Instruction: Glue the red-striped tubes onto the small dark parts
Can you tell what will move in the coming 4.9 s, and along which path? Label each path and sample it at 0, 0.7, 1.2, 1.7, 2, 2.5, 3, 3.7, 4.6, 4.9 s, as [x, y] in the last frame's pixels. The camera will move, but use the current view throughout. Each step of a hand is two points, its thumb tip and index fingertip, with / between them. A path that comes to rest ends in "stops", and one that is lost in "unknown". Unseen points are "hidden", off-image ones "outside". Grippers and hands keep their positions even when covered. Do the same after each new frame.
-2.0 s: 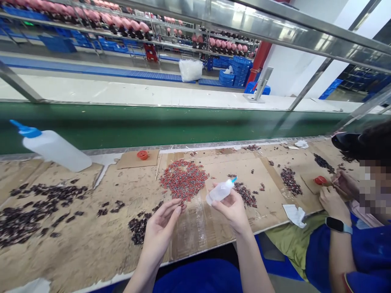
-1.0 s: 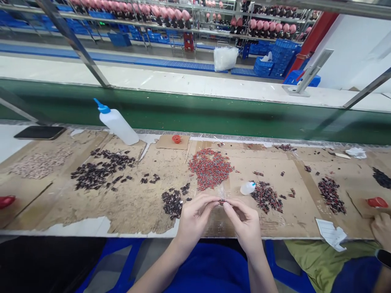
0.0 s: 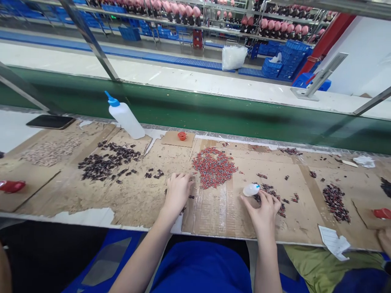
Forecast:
small glue bottle with blue nozzle: [251, 190] [253, 192] [242, 200] [235, 199] [235, 199] [235, 199] [235, 198] [243, 190] [244, 195] [244, 195]
left hand: [192, 180]/[194, 180] [214, 203]/[217, 201] [211, 201]/[214, 200] [212, 201]/[214, 200] [212, 201]/[214, 200] [212, 202]/[214, 199] [211, 201]/[214, 200] [206, 194]/[210, 193] [218, 202]/[219, 206] [212, 198]/[216, 198]
right hand: [243, 195]/[253, 190] [253, 197]/[251, 194] [245, 197]/[242, 201] [237, 195]/[235, 203] [237, 195]/[235, 201] [236, 194]/[234, 200] [236, 194]/[235, 203] [238, 196]/[249, 189] [227, 206]/[222, 204] [226, 203]/[222, 199]

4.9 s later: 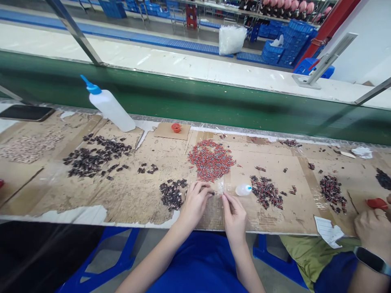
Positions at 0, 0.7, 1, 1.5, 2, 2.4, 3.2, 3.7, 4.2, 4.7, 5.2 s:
small glue bottle with blue nozzle: [243, 190] [243, 190] [243, 190] [243, 190] [243, 190] [243, 190] [243, 189] [235, 195] [232, 195] [232, 195] [243, 187]
small dark part: [212, 193] [218, 197] [218, 197] [218, 199] [224, 203] hidden hidden hidden hidden hidden hidden
red-striped tube: [222, 195] [220, 196] [220, 197] [219, 199] [225, 203] hidden hidden hidden hidden hidden hidden
left hand: [209, 192]/[214, 192] [217, 197]/[220, 196] [217, 199]/[220, 198] [215, 201]/[219, 199] [221, 207]/[224, 203] [182, 180]/[191, 178] [204, 194]/[211, 195] [206, 193]/[211, 189] stops
right hand: [224, 198]/[220, 194] [221, 196]/[220, 192] [221, 198]/[220, 194] [219, 202]/[215, 197] [226, 208]/[223, 205] [251, 200]/[263, 188] [240, 198]/[244, 193] [236, 193]/[238, 197] [232, 192]/[234, 197] [233, 192]/[235, 198] [239, 194]/[247, 195]

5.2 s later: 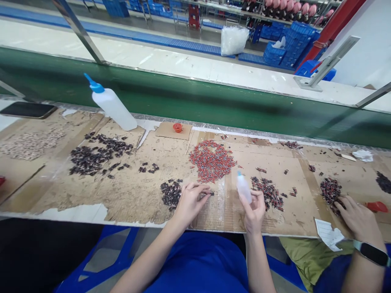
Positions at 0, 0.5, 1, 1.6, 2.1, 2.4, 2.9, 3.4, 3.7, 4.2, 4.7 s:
small dark part: [212, 194] [211, 193] hidden hidden [214, 197] [217, 202] [216, 208] [217, 206] [218, 207] [247, 200] hidden
red-striped tube: hidden hidden [211, 194] [216, 202] [218, 198] [218, 202] [218, 208] [218, 206] [220, 207] [247, 200] hidden
left hand: [208, 195]/[211, 191] [198, 181]/[200, 181] [207, 192]/[209, 195] [214, 202]/[214, 202] [211, 196]/[214, 197] [215, 203]/[220, 203] [216, 210]/[220, 209] [215, 207]/[218, 207] [215, 209]/[219, 208] [207, 196]/[211, 190] [189, 187]/[193, 190]
right hand: [240, 195]/[247, 196] [233, 197]/[252, 195] [214, 204]/[212, 197] [219, 206]/[213, 201] [223, 203]/[217, 199] [226, 206]/[217, 205] [229, 213]/[215, 210] [221, 211]/[217, 206] [220, 210]/[219, 207] [249, 203]/[247, 199] [232, 195]/[239, 192]

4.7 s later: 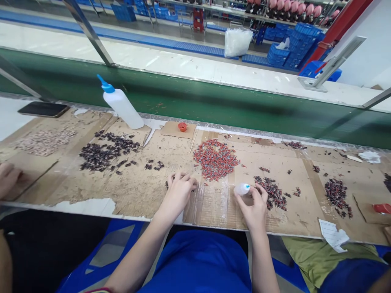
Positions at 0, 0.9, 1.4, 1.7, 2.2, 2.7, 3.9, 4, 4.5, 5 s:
small glue bottle with blue nozzle: [242, 189] [264, 196] [258, 195] [246, 195] [238, 197] [238, 197] [240, 187] stops
left hand: [193, 184]/[197, 187] [210, 199]/[217, 204] [217, 198]/[214, 197] [212, 198]/[218, 193] [212, 198]/[217, 191] [212, 198]/[216, 190] [204, 184]/[207, 186] [206, 185]/[209, 188] [224, 203]/[224, 200] [215, 196]/[218, 197]
right hand: [236, 194]/[242, 191] [271, 197]/[263, 191] [266, 195]/[257, 189] [248, 193]/[245, 195] [237, 193]/[236, 199] [237, 193]/[236, 198] [237, 193]/[256, 191] [239, 198]/[254, 199] [226, 203]/[223, 207] [225, 200]/[224, 201]

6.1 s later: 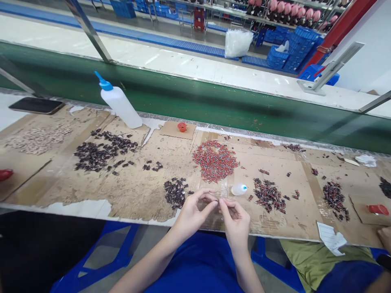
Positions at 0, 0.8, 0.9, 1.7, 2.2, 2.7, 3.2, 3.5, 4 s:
small glue bottle with blue nozzle: [239, 190] [239, 190] [239, 190] [239, 190] [250, 190] [246, 197] [234, 198] stops
left hand: [216, 202]/[217, 194] [221, 203]/[218, 188] [222, 203]/[218, 187] [187, 180]/[189, 183] [193, 185]/[197, 185] [204, 192]/[209, 193] [209, 196]/[214, 186] stops
right hand: [220, 202]/[218, 206] [224, 203]/[222, 205] [224, 203]/[222, 205] [233, 194]/[241, 188] [243, 197]/[248, 193] [250, 195]/[247, 198] [236, 195]/[233, 199] stops

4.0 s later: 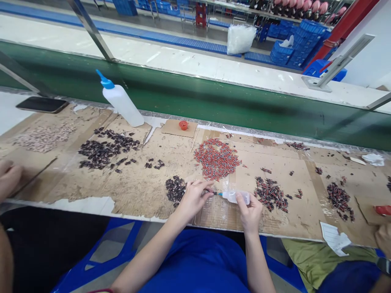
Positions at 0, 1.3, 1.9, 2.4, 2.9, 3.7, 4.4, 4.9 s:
small dark part: [215, 194] [214, 194] [215, 194] [215, 194] [218, 207] [228, 291] [263, 241] hidden
red-striped tube: hidden hidden [222, 198] [222, 195] [219, 208] outside [266, 245] hidden
left hand: [211, 193]/[216, 183] [203, 179]/[208, 178] [216, 197]/[221, 188] [211, 193]/[216, 195] [215, 208]/[218, 207] outside outside unknown
right hand: [237, 193]/[235, 199] [234, 194]/[255, 192] [225, 202]/[222, 202] [223, 199]/[220, 199] [221, 210]/[221, 211] outside [269, 251]/[270, 240] [253, 205]/[259, 196]

